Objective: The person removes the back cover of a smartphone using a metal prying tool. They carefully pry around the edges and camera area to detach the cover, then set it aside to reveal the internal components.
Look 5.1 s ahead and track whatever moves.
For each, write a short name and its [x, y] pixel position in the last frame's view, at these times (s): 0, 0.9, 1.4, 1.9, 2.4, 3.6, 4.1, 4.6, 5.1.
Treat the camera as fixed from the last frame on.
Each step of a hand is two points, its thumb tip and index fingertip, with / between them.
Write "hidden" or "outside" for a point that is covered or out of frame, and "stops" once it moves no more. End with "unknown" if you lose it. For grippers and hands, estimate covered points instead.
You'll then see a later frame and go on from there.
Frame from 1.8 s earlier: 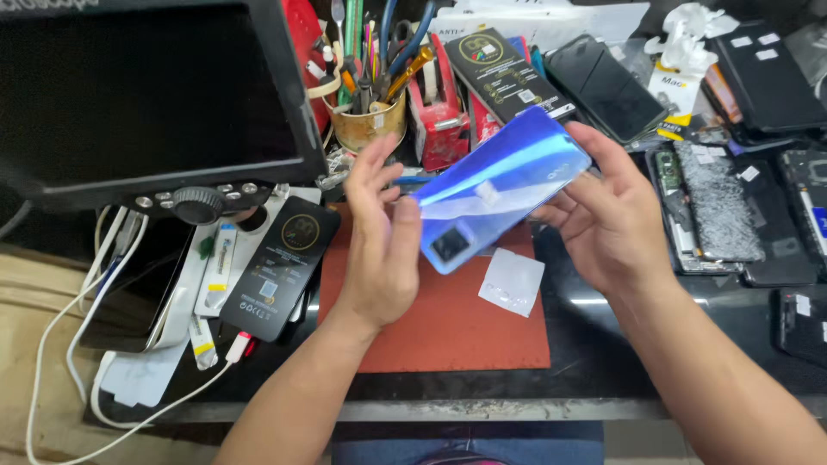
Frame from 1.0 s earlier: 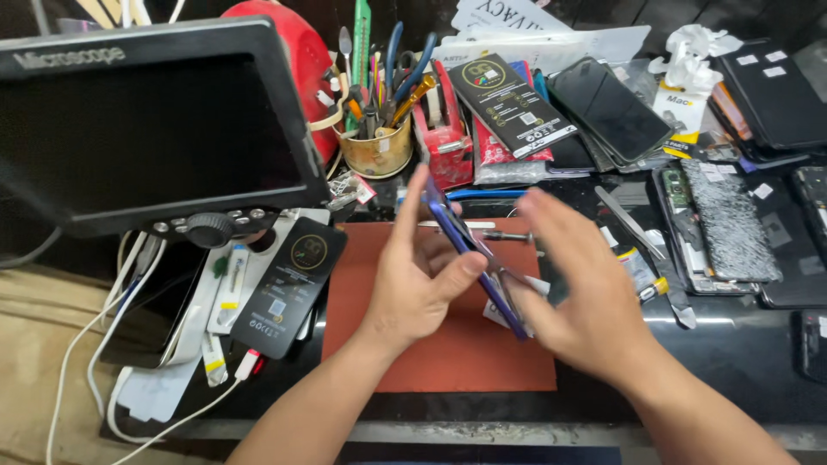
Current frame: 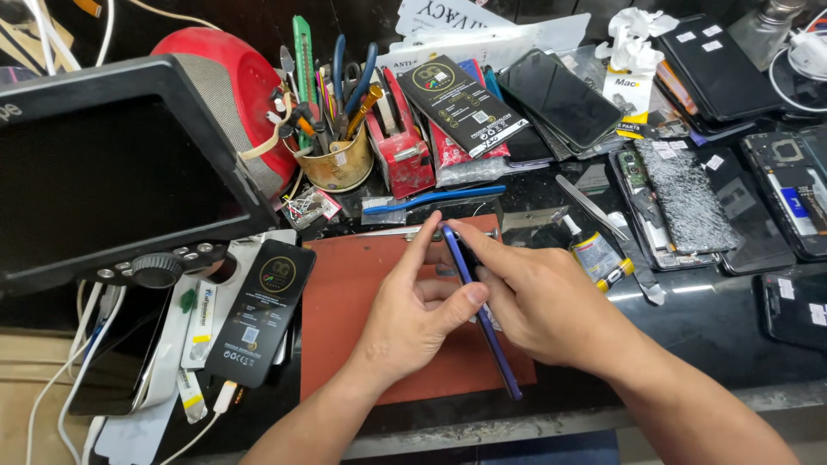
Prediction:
blue-framed smartphone body: [481, 310] [477, 321] [481, 322] [478, 328] [471, 329] [463, 327] [458, 326] [447, 329] [443, 317]
phone back cover, blue outside and black inside: [494, 297] [501, 296] [502, 297] [512, 303] [511, 301] [513, 297] [509, 295] [513, 284] [498, 281]
left hand: [479, 290]/[439, 215] [476, 290]/[449, 223] [480, 296]/[446, 221] [475, 295]/[449, 225] [471, 295]/[453, 228] [470, 319]/[463, 227] [467, 318]/[440, 219] [453, 318]/[459, 234] [450, 309]/[445, 219]
right hand: [486, 284]/[456, 222] [493, 280]/[451, 227] [482, 291]/[456, 223] [489, 282]/[450, 228] [487, 271]/[451, 224] [482, 263]/[449, 221] [476, 269]/[440, 219] [475, 259]/[432, 224] [461, 251]/[429, 214]

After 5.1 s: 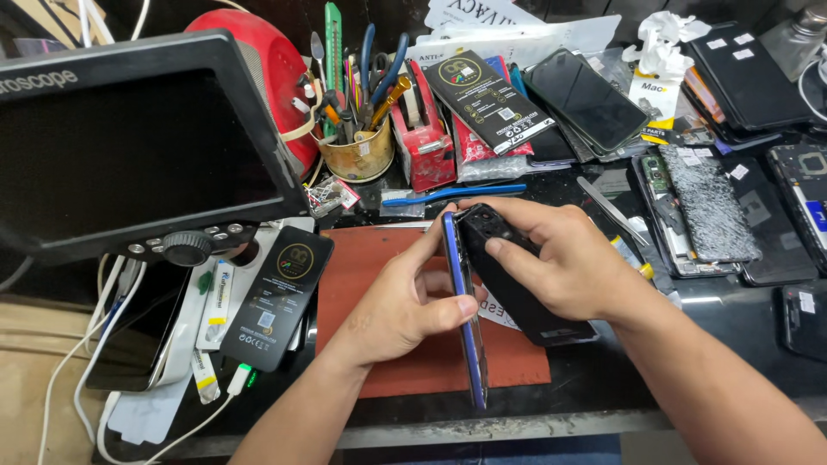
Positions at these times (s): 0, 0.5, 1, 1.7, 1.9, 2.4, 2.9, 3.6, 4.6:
blue-framed smartphone body: [467, 310] [465, 310] [463, 312] [438, 314] [446, 315] [447, 316] [436, 313] [420, 306] [411, 264]
phone back cover, blue outside and black inside: [525, 276] [525, 274] [526, 273] [537, 270] [536, 272] [531, 272] [536, 267] [541, 259] [635, 188]
left hand: [476, 302]/[471, 212] [470, 295]/[472, 210] [473, 304]/[459, 202] [443, 302]/[469, 237] [448, 304]/[471, 228] [444, 305]/[471, 230] [437, 300]/[465, 245] [410, 295]/[463, 264] [403, 236]/[447, 246]
right hand: [489, 245]/[457, 207] [499, 239]/[471, 200] [486, 248]/[459, 204] [486, 244]/[456, 212] [490, 241]/[462, 208] [498, 238]/[476, 205] [498, 238]/[471, 202] [514, 233]/[487, 197] [629, 143]/[629, 119]

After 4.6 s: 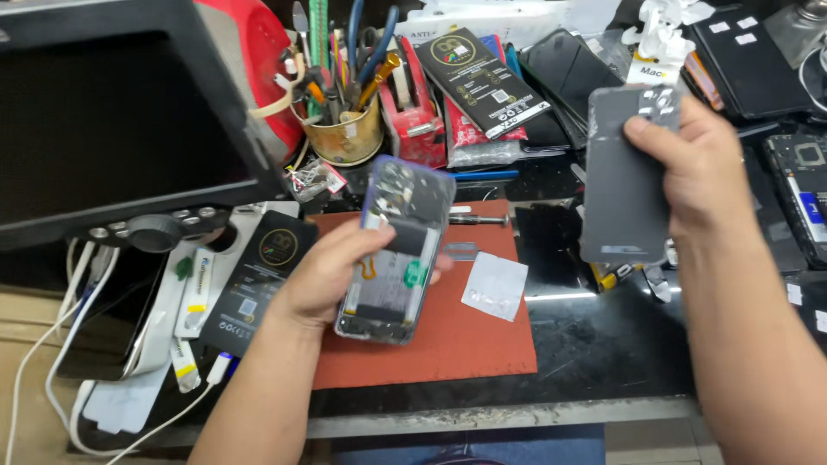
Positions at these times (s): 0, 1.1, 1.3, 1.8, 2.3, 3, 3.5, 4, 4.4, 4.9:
blue-framed smartphone body: [395, 252] [429, 302] stops
phone back cover, blue outside and black inside: [629, 176] [449, 262] [434, 248] [433, 248] [454, 269] [457, 276] [448, 310] [426, 276] [424, 276] [431, 289]
metal tweezers: [607, 199] [607, 199] [610, 198] [594, 161] [608, 202] [555, 216] [562, 233] [579, 211] [548, 243] [528, 240]
left hand: [389, 222]/[435, 233] [450, 262]/[468, 245] [426, 241]/[449, 222] [424, 245]/[456, 223] [446, 263]/[474, 249] [448, 272]/[480, 264] [451, 269]/[474, 252] [423, 244]/[445, 223] [415, 238]/[432, 221] [428, 255]/[449, 237]
right hand: [625, 128]/[626, 103] [526, 227]/[532, 190] [592, 199]/[605, 194] [601, 178]/[603, 170] [592, 184]/[585, 167] [540, 213]/[533, 202] [547, 207]/[532, 219] [560, 200]/[536, 193] [522, 241]/[508, 229] [504, 244]/[510, 229]

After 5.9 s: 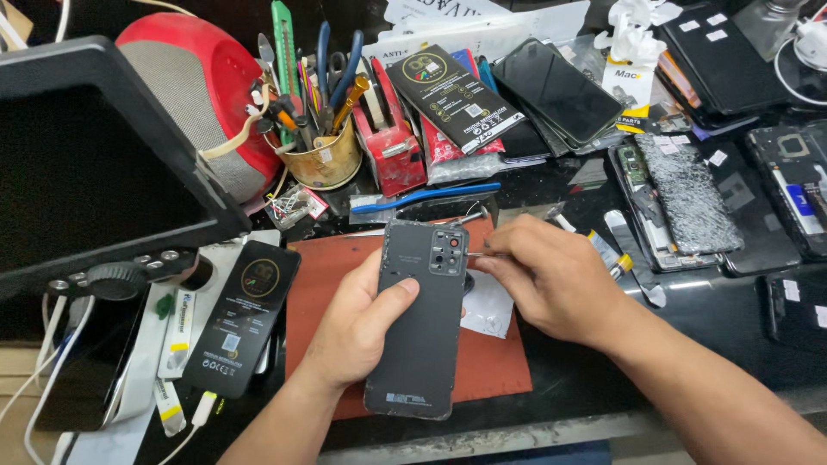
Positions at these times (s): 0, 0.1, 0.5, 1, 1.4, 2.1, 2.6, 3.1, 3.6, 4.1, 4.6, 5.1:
phone back cover, blue outside and black inside: [416, 319] [416, 319] [416, 321] [416, 322] [418, 325] [415, 320] [417, 323] [426, 321] [452, 365] [372, 250] [386, 259] [427, 284]
metal tweezers: [510, 258] [512, 257] [514, 258] [511, 259] [513, 263] [541, 244] [544, 240] [537, 228] [538, 270] [526, 259] [512, 248] [512, 251]
left hand: [415, 280]/[436, 259] [415, 282]/[436, 259] [415, 282]/[435, 263] [416, 283]/[436, 265] [418, 284]/[438, 267] [414, 282]/[433, 262] [413, 290]/[434, 267] [421, 292]/[445, 266] [466, 347]/[472, 292] [403, 268]/[414, 209] [405, 273]/[422, 221] [444, 304]/[463, 306]
right hand: [481, 263]/[487, 255] [486, 260]/[487, 255] [485, 260]/[488, 256] [486, 262]/[489, 253] [487, 265]/[489, 258] [521, 238]/[510, 241] [522, 239]/[539, 240] [517, 237]/[508, 219] [488, 275]/[466, 256] [470, 274]/[476, 263] [499, 252]/[473, 218] [489, 249]/[482, 234]

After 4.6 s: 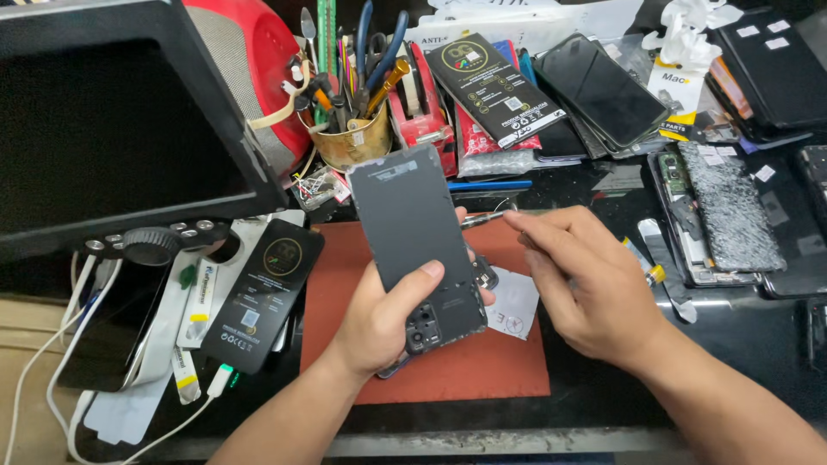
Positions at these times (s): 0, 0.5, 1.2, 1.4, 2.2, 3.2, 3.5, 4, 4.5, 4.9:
phone back cover, blue outside and black inside: [417, 249] [457, 278] [435, 261] [434, 262] [449, 272] [440, 266] [442, 269] [432, 263] stops
metal tweezers: [549, 248] [549, 251] [536, 282] [532, 261] [540, 268] [524, 273] [534, 282] [529, 285] stops
left hand: [437, 264]/[456, 213] [474, 300]/[492, 304] [454, 276]/[485, 271] [450, 276]/[483, 272] [463, 287]/[488, 290] [455, 283]/[480, 281] [454, 286]/[484, 284] [449, 279]/[475, 284] stops
right hand: [534, 252]/[511, 214] [524, 248]/[520, 231] [514, 278]/[507, 268] [511, 267]/[508, 245] [525, 259]/[523, 261] [492, 290]/[496, 254] [523, 279]/[512, 274] [513, 278]/[497, 257] [496, 292]/[494, 267] [505, 284]/[499, 265]

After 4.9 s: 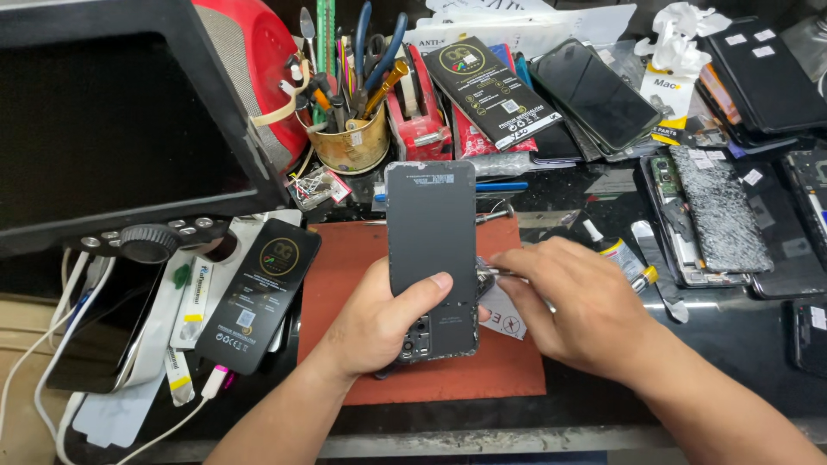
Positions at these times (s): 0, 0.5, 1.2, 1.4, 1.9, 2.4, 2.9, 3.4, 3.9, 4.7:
phone back cover, blue outside and black inside: [432, 261] [433, 261] [430, 260] [420, 245] [420, 245] [425, 246] [425, 244] [420, 238] [427, 245] [399, 224]
metal tweezers: [523, 283] [528, 267] [548, 262] [527, 273] [510, 286] [510, 293] [503, 289] [509, 288] [511, 307] [523, 300]
left hand: [451, 276]/[476, 277] [449, 278]/[477, 275] [451, 277]/[474, 274] [440, 264]/[463, 257] [437, 260]/[458, 248] [437, 261]/[446, 251] [439, 261]/[442, 247] [437, 255]/[439, 244] [441, 257]/[443, 250] [411, 238]/[418, 221]
right hand: [502, 280]/[496, 262] [507, 262]/[498, 252] [526, 264]/[510, 251] [510, 269]/[498, 253] [495, 280]/[480, 272] [491, 287]/[486, 280] [487, 294]/[482, 286] [484, 289]/[480, 286] [495, 295]/[485, 306] [497, 299]/[492, 286]

